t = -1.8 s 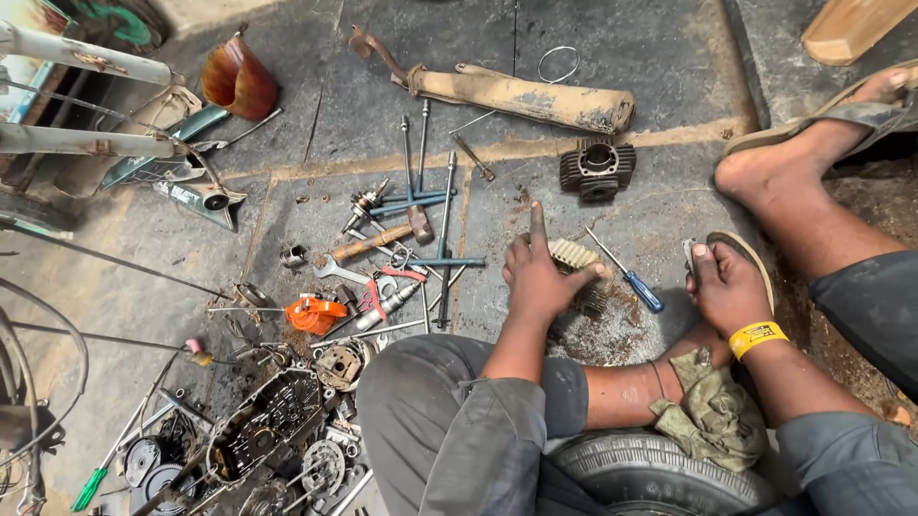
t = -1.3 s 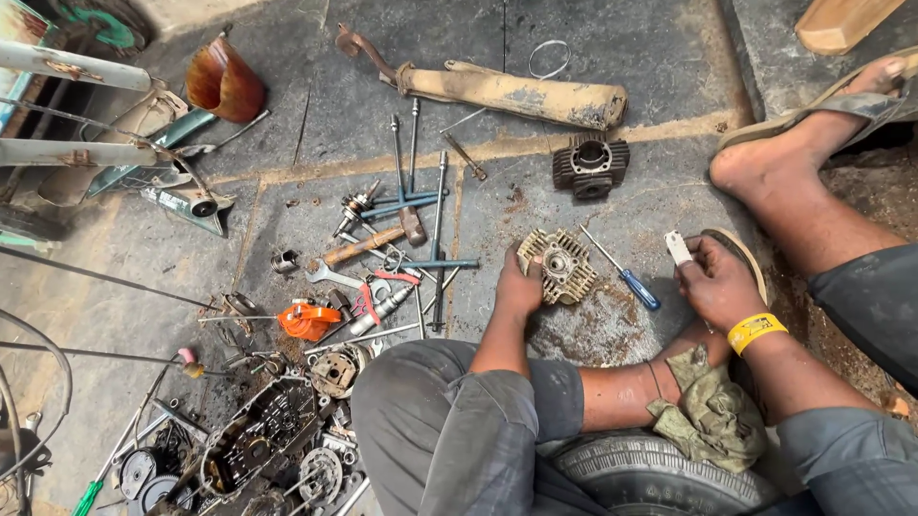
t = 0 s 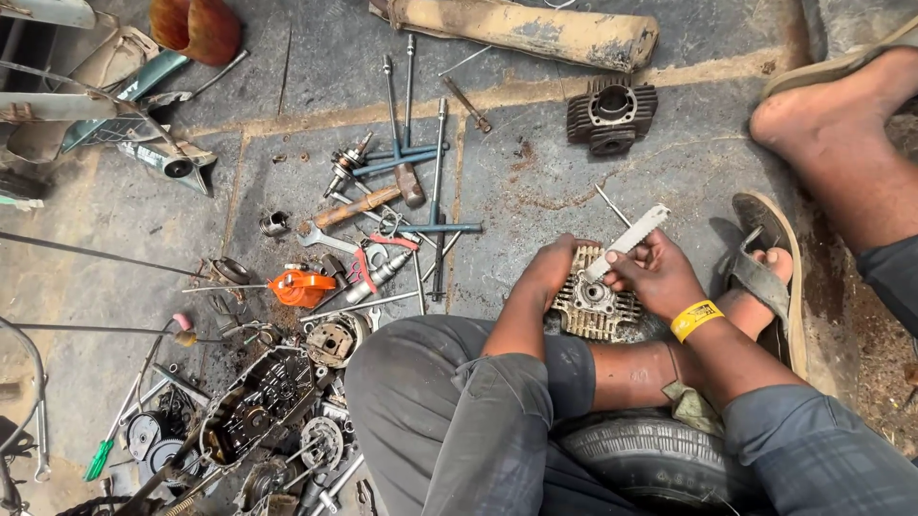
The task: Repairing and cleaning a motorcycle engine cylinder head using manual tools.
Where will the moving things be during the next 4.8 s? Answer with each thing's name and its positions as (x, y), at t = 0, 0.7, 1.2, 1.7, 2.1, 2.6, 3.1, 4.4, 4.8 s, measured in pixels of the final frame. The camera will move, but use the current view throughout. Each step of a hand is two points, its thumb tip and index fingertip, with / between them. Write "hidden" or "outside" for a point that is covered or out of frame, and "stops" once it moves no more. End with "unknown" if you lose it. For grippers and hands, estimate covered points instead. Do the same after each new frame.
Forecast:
finned metal cylinder head: (597, 294) (596, 299) (600, 299) (599, 297) (605, 275) (603, 268) (603, 270) (608, 290) (605, 287)
flat silver scraper blade: (628, 241) (611, 255) (632, 246) (621, 272) (654, 260) (653, 266) (654, 263) (668, 241) (676, 243)
left hand: (570, 238)/(598, 244) (567, 230)/(600, 252) (572, 234)/(598, 255) (581, 233)/(590, 252) (604, 232)/(588, 235) (593, 224)/(579, 229) (599, 232)/(586, 234) (568, 213)/(599, 246) (585, 216)/(597, 240)
right hand: (614, 253)/(621, 241) (604, 261)/(611, 252) (615, 267)/(617, 265) (610, 286)/(611, 283) (646, 267)/(654, 268) (641, 267)/(640, 268) (642, 272)/(639, 277) (648, 272)/(654, 275) (652, 270)/(655, 267)

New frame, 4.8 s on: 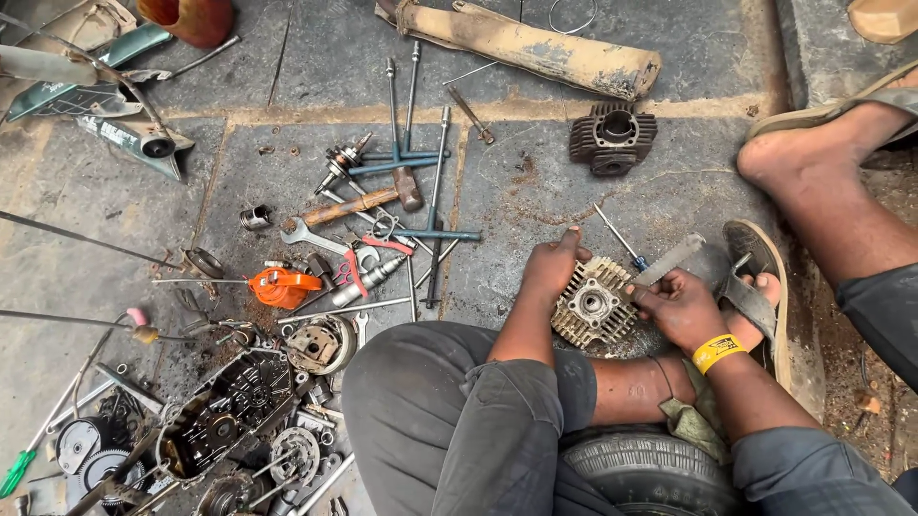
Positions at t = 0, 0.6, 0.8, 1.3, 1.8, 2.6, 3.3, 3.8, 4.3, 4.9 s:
finned metal cylinder head: (592, 302) (568, 248) (567, 244) (599, 223) (584, 213) (587, 215) (567, 240) (640, 291) (642, 299) (639, 299)
blue-handled screwdriver: (630, 251) (630, 251) (630, 251) (630, 251) (630, 251) (630, 251) (641, 252) (707, 309) (690, 299) (679, 299)
flat silver scraper blade: (666, 262) (726, 252) (714, 252) (700, 250) (696, 250) (679, 254) (566, 325) stops
left hand: (577, 231)/(586, 256) (555, 222)/(532, 222) (606, 267)/(516, 232) (596, 267)/(558, 188) (602, 253)/(541, 187) (602, 256)/(547, 188) (587, 277)/(528, 201) (616, 324)/(642, 240) (604, 323)/(654, 247) (604, 329)/(652, 253)
right hand: (637, 288)/(640, 285) (674, 261)/(679, 258) (665, 263)/(669, 260) (655, 267)/(656, 262) (649, 266)/(651, 266) (653, 265)/(647, 263) (649, 276)/(659, 260) (725, 329)/(714, 295) (702, 324)/(686, 292) (707, 347)/(685, 307)

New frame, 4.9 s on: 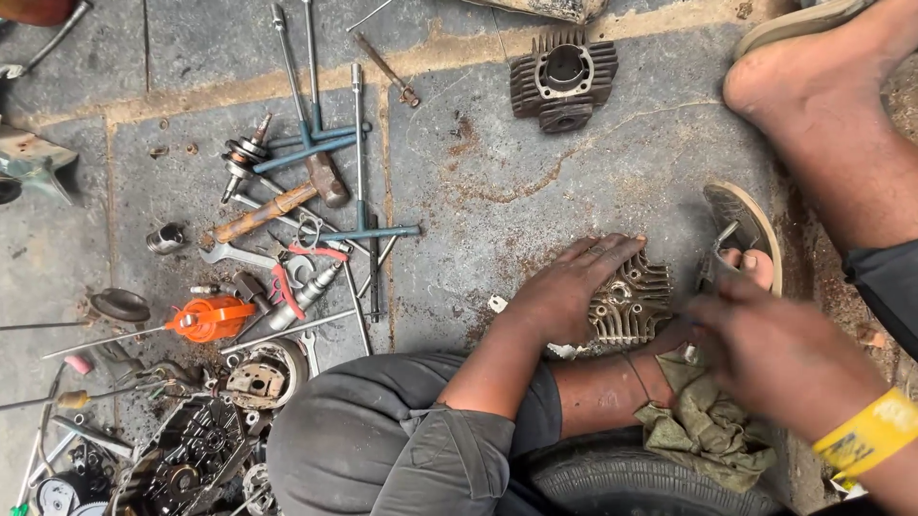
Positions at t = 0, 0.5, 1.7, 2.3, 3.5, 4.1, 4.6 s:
blue-handled screwdriver: (673, 302) (663, 298) (704, 329) (697, 323) hidden hidden (673, 323)
left hand: (587, 332)/(640, 239) (583, 333)/(648, 235) (658, 337)/(599, 230) (654, 341)/(607, 237) (636, 336)/(606, 235) (645, 338)/(599, 237) (645, 334)/(597, 232)
right hand: (707, 360)/(681, 308) (697, 325)/(662, 286) (740, 361)/(721, 327) (722, 359)/(707, 325) (683, 361)/(669, 331) (701, 349)/(670, 315) (715, 377)/(679, 331)

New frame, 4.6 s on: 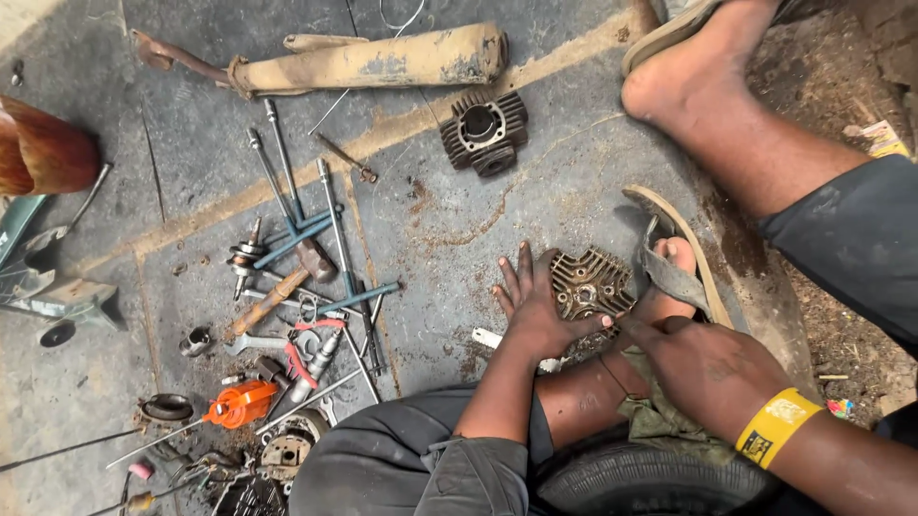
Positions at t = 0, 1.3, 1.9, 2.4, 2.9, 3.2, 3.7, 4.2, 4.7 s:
blue-handled screwdriver: (617, 317) hidden hidden hidden hidden hidden hidden hidden (601, 305)
left hand: (610, 332)/(547, 246) (595, 327)/(536, 246) (594, 328)/(535, 247) (597, 332)/(537, 245) (603, 347)/(540, 243) (605, 352)/(545, 246) (607, 350)/(548, 247) (613, 361)/(554, 254) (614, 359)/(555, 252)
right hand: (666, 360)/(629, 323) (621, 307)/(598, 296) (622, 324)/(591, 300) (648, 333)/(610, 318) (654, 320)/(625, 292) (655, 310)/(617, 297) (646, 315)/(618, 304) (641, 348)/(609, 301) (661, 319)/(626, 296)

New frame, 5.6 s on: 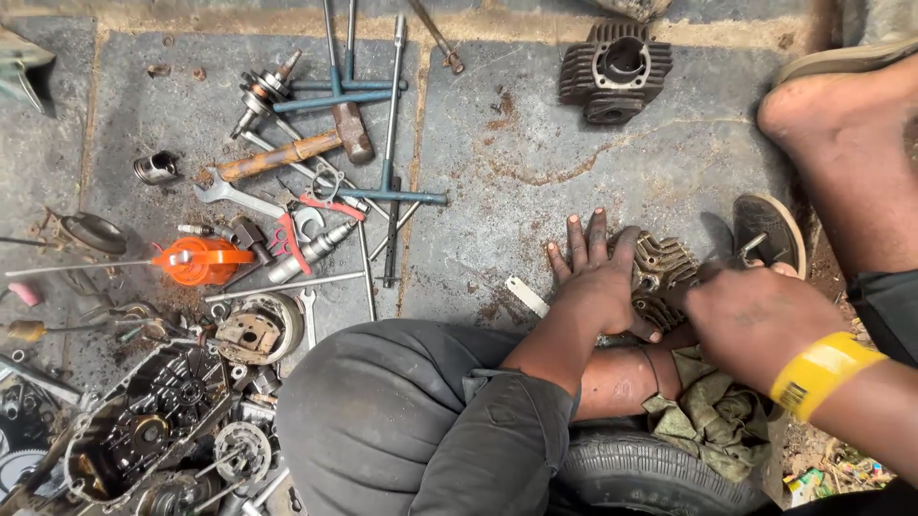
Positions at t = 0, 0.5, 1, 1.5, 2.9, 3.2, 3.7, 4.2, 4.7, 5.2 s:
finned metal cylinder head: (660, 281) (655, 279) (658, 277) (657, 274) (655, 277) (655, 286) (652, 265) (649, 268) stops
blue-handled screwdriver: hidden hidden hidden hidden (685, 308) (813, 291) (781, 311) (739, 305) (724, 312) hidden
left hand: (654, 346)/(629, 225) (647, 340)/(626, 220) (651, 340)/(627, 221) (651, 340)/(632, 219) (647, 339)/(624, 220) (637, 342)/(625, 222) (640, 292)/(604, 193) (631, 322)/(621, 199) (628, 325)/(646, 208) (645, 325)/(621, 208)
right hand: (708, 326)/(699, 315) (690, 329)/(678, 287) (720, 344)/(687, 292) (688, 320)/(687, 295) (754, 361)/(721, 323) (817, 338)/(821, 305) (797, 337)/(793, 287) (753, 336)/(731, 297) (752, 344)/(731, 310) (729, 342)/(711, 315)

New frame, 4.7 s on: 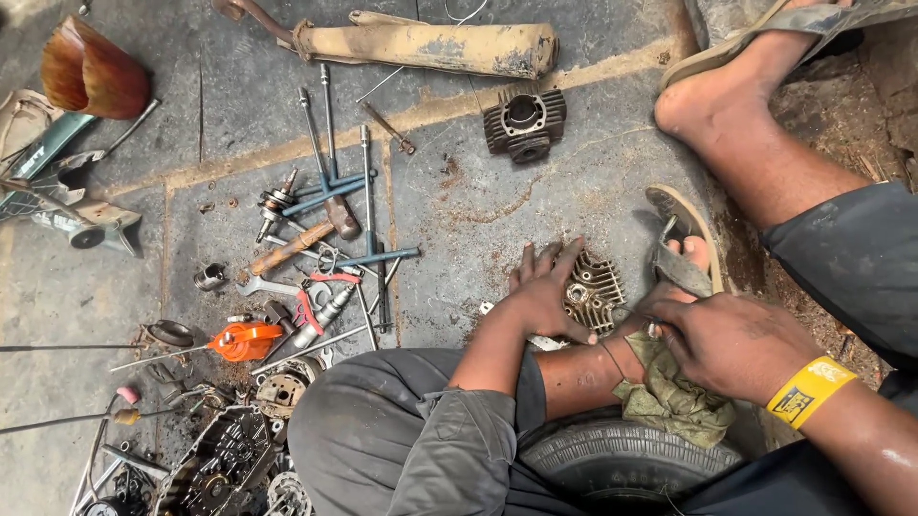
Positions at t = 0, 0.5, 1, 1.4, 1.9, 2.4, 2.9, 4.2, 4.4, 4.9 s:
blue-handled screwdriver: (638, 314) hidden hidden hidden hidden (621, 291) hidden (638, 270) (659, 252) (629, 250)
left hand: (587, 345)/(579, 238) (607, 343)/(563, 243) (606, 345)/(558, 249) (608, 349)/(559, 252) (606, 346)/(555, 248) (599, 342)/(555, 245) (590, 344)/(554, 248) (594, 325)/(559, 231) (596, 324)/(546, 238) (598, 322)/(554, 244)
right hand: (665, 338)/(649, 311) (653, 340)/(640, 319) (624, 346)/(622, 328) (633, 355)/(630, 338) (630, 355)/(618, 327) (660, 321)/(639, 290) (620, 320)/(613, 317) (635, 274)/(657, 259) (648, 255)/(670, 243) (637, 251)/(649, 241)

